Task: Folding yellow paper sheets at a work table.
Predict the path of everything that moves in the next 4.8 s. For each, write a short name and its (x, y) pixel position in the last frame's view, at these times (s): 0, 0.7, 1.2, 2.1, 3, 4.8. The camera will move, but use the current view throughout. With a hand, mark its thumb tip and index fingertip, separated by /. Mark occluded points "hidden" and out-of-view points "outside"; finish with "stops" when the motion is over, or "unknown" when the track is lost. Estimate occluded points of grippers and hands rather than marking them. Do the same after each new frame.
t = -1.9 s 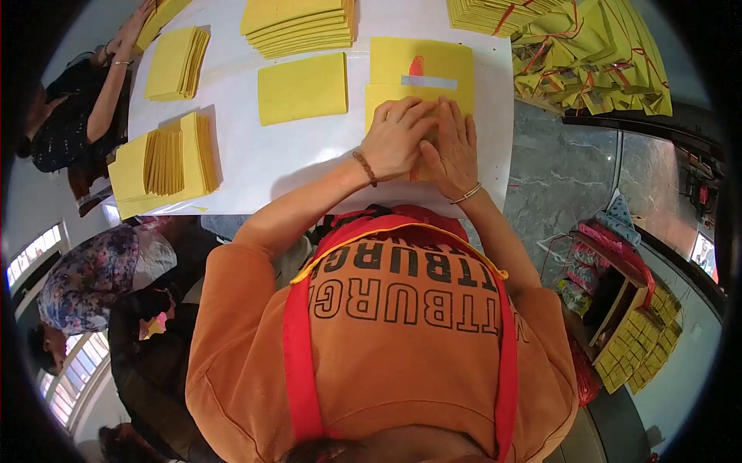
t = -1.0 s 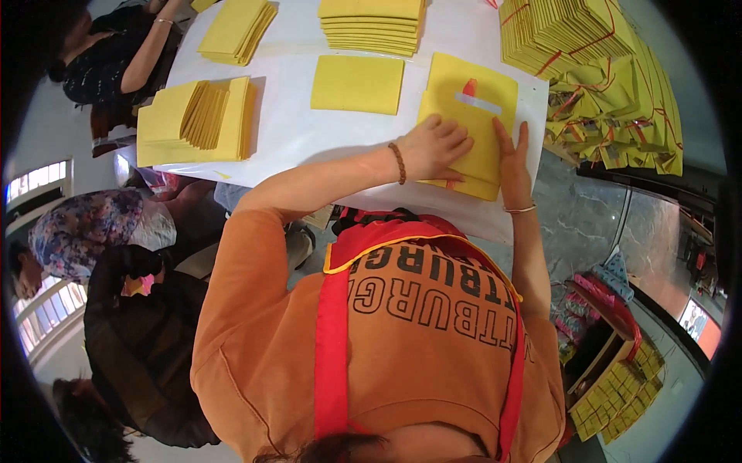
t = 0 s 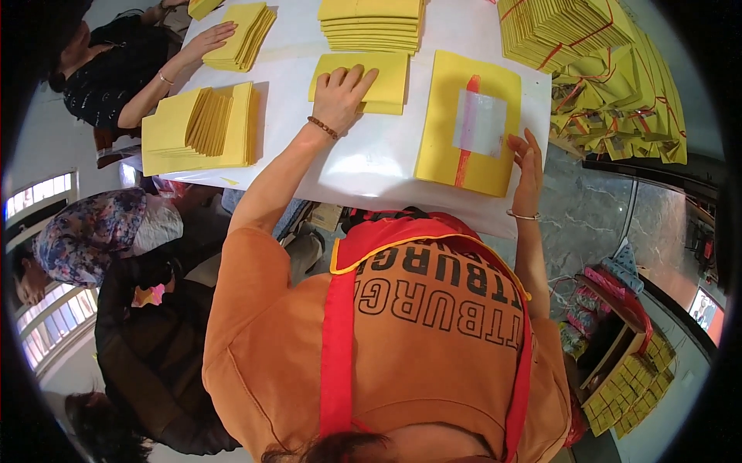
yellow paper sheet with foil patch: (470, 122) (470, 122) (470, 122) (473, 120) (471, 120) (465, 146)
left hand: (360, 100)/(377, 73) (377, 108)/(386, 87) (377, 104)/(382, 87) (451, 163)/(447, 158) (447, 153)/(443, 156) (422, 162)/(433, 154)
right hand: (532, 149)/(525, 129) (513, 149)/(510, 133) (482, 162)/(485, 147) (523, 153)/(491, 155) (524, 154)/(490, 149) (495, 187)/(490, 174)

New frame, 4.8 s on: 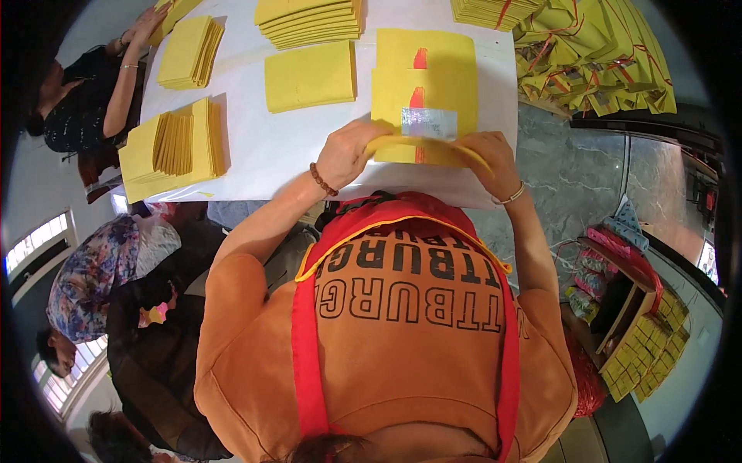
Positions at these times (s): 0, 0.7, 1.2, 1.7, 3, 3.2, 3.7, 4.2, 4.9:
yellow paper sheet with foil patch: (424, 120) (426, 105) (427, 105) (424, 105) (423, 98) (322, 64) (309, 77) stops
left hand: (379, 145)/(390, 134) (387, 110)/(377, 113) (386, 108)/(369, 87) (436, 134)/(446, 106) (429, 116)/(434, 93) (323, 80)/(333, 48) (329, 95)/(324, 69) (336, 102)/(334, 72) (390, 118)/(392, 92)
right hand: (464, 158)/(455, 146) (460, 120)/(484, 97) (467, 115)/(487, 102) (464, 115)/(485, 99) (513, 84)/(519, 66) (495, 122)/(513, 95) (462, 129)/(463, 112) (459, 132)/(460, 115) (454, 139)/(456, 123)

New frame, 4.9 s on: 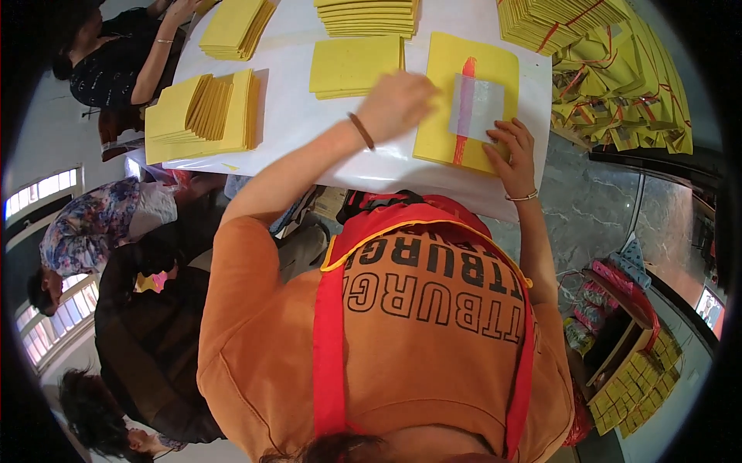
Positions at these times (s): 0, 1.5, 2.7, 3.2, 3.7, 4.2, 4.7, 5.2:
left hand: (432, 117)/(438, 93) (440, 127)/(436, 132) (434, 163)/(462, 143) (440, 146)/(444, 142) (435, 145)/(440, 145) (432, 145)/(437, 143) (441, 133)/(439, 127) (432, 132)/(449, 104)
right hand: (488, 149)/(493, 133) (488, 150)/(495, 126) stops

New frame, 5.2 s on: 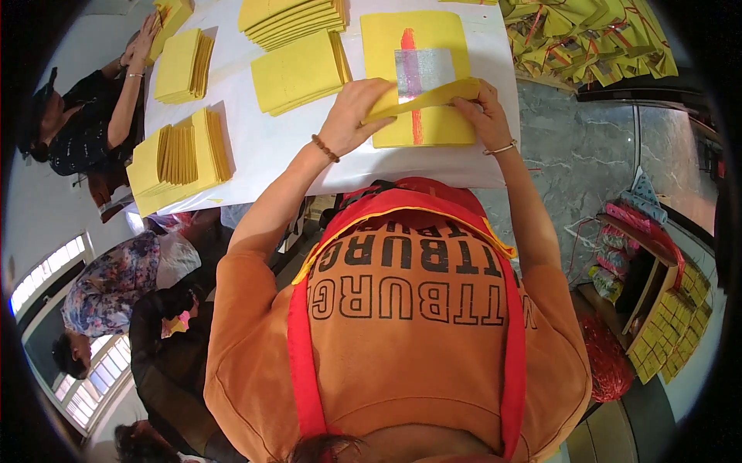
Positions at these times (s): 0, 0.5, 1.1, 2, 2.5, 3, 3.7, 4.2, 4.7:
yellow paper sheet with foil patch: (417, 69) (418, 109) (418, 85) (416, 82) (416, 80) (412, 76) (409, 77) (411, 81) (401, 77)
left hand: (388, 119)/(395, 86) (379, 135)/(400, 121) (388, 92)/(384, 97) (379, 83)/(376, 95) (435, 100)/(433, 67) (430, 107)/(429, 73) (424, 98)/(410, 60) (426, 125)/(426, 78) (416, 92)/(427, 67)
right hand: (455, 104)/(455, 89) (455, 133)/(441, 116) (454, 95)/(453, 86) (455, 91)/(454, 83) (454, 92)/(454, 84) (412, 112)/(414, 70) (415, 106)/(422, 64) (438, 85)/(439, 48) (513, 41)/(503, 24)

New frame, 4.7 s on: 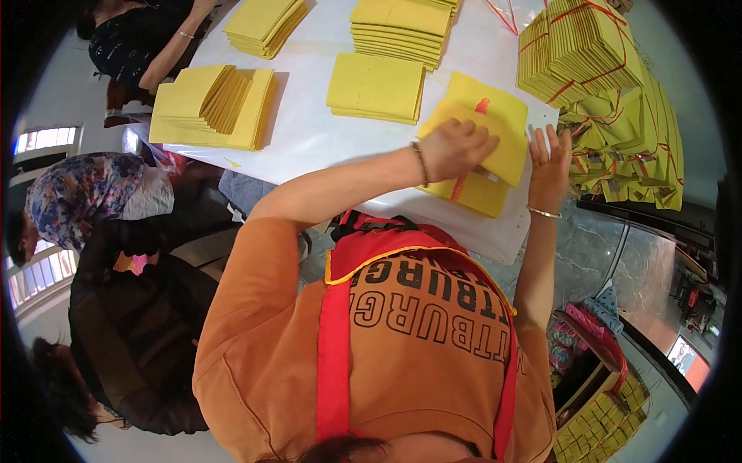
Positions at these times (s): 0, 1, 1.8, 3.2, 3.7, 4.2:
yellow paper sheet with foil patch: (475, 141) (377, 87) stops
yellow paper sheet with foil patch: (487, 101) (487, 101) (487, 101) (478, 142) stops
left hand: (472, 155)/(490, 139) (382, 114)/(397, 92) (384, 117)/(403, 94) (437, 177)/(435, 175) (441, 162)/(438, 166) (440, 159)/(439, 165)
right hand: (565, 149)/(561, 130) (521, 160)/(519, 149) (480, 177)/(485, 163) (512, 172)/(483, 171) (479, 188)/(483, 170) (483, 185)/(483, 168)

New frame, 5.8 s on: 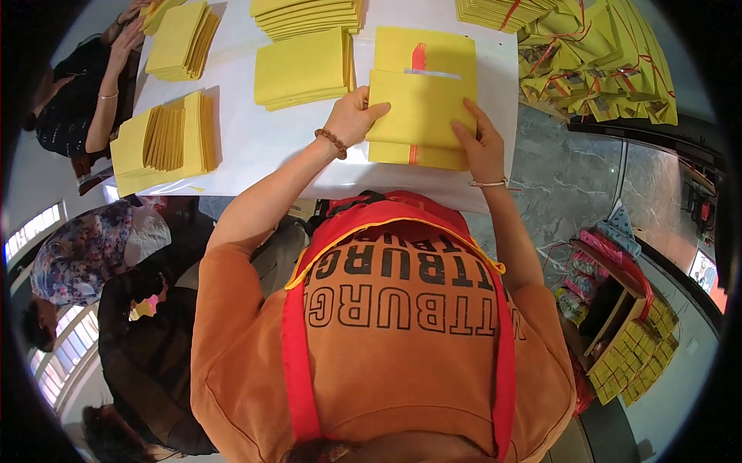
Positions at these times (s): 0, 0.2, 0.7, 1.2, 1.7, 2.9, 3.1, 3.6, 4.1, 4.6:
yellow paper sheet with foil patch: (421, 110) (421, 110) (420, 110) (422, 108) (421, 106) (288, 62) (300, 66) (305, 68) (301, 69) (300, 64)
left hand: (386, 106)/(384, 106) (387, 102)/(381, 99) (435, 137)/(444, 102) (421, 135)/(435, 105) (417, 139)/(416, 89) (303, 77)/(309, 45) (305, 87)/(317, 59) (332, 99)/(333, 65) (328, 95)/(331, 59) (388, 123)/(360, 95)
right hand: (454, 126)/(466, 102) (454, 122)/(463, 101) (453, 122)/(462, 101) (411, 132)/(424, 94) (405, 125)/(422, 91) (522, 127)/(512, 113) (517, 133)/(511, 119) (505, 127)/(505, 117) (443, 144)/(446, 129) (444, 137)/(445, 122)

